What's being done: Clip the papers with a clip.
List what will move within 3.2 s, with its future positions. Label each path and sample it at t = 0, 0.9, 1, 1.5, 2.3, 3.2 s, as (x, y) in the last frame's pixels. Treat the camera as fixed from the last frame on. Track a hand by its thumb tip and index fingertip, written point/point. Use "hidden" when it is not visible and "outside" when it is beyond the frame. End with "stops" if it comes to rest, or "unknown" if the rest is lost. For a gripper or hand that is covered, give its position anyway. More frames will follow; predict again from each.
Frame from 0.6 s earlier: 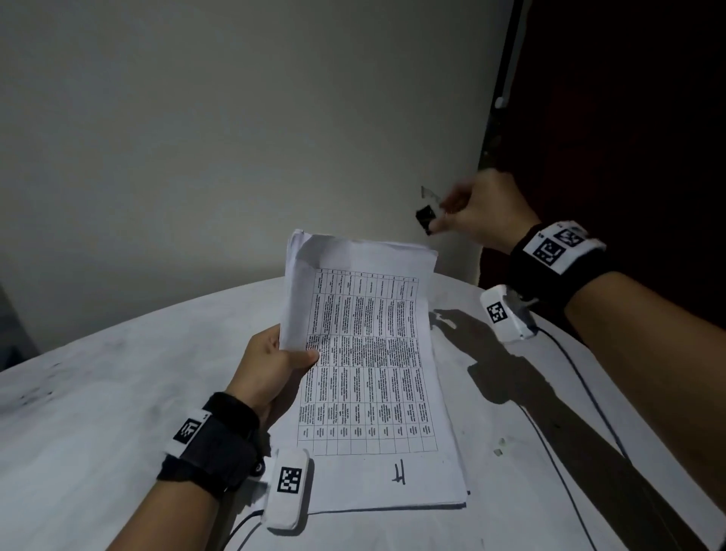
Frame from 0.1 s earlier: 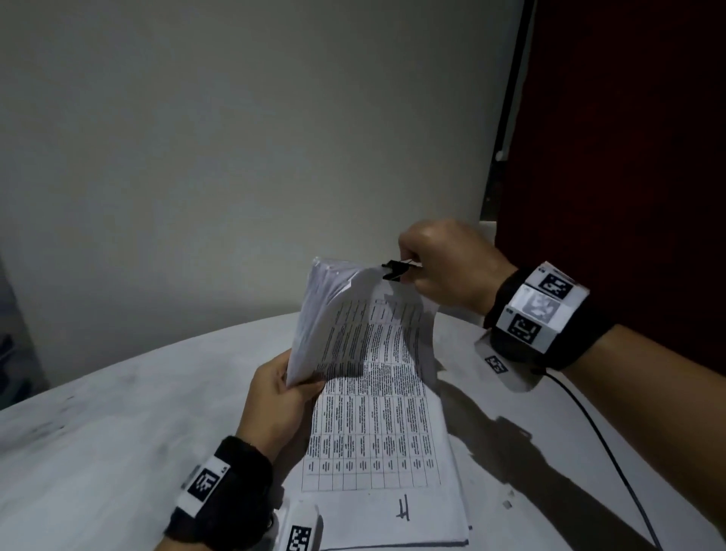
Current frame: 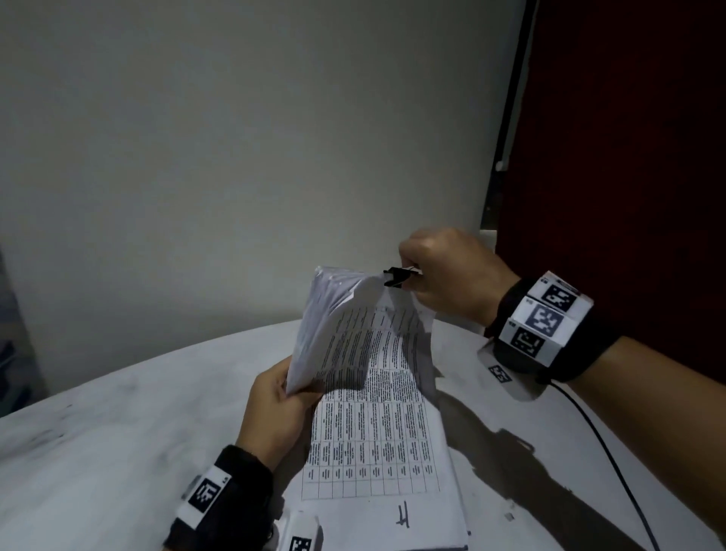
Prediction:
stack of printed papers: (373, 407) (365, 402) (366, 403) (374, 411) (389, 415) (351, 435)
black binder clip: (397, 276) (408, 278) (405, 280) (402, 282) (418, 282) (351, 359)
left hand: (318, 396)/(327, 377) (316, 383)/(337, 363) (317, 381)/(335, 364) (321, 392)/(331, 379) (331, 402)/(341, 383) (281, 409)/(278, 391)
right hand: (404, 277)/(416, 276) (413, 278)/(420, 267) (408, 281)/(419, 270) (406, 287)/(383, 248) (414, 322)/(394, 288) (416, 410)/(419, 384)

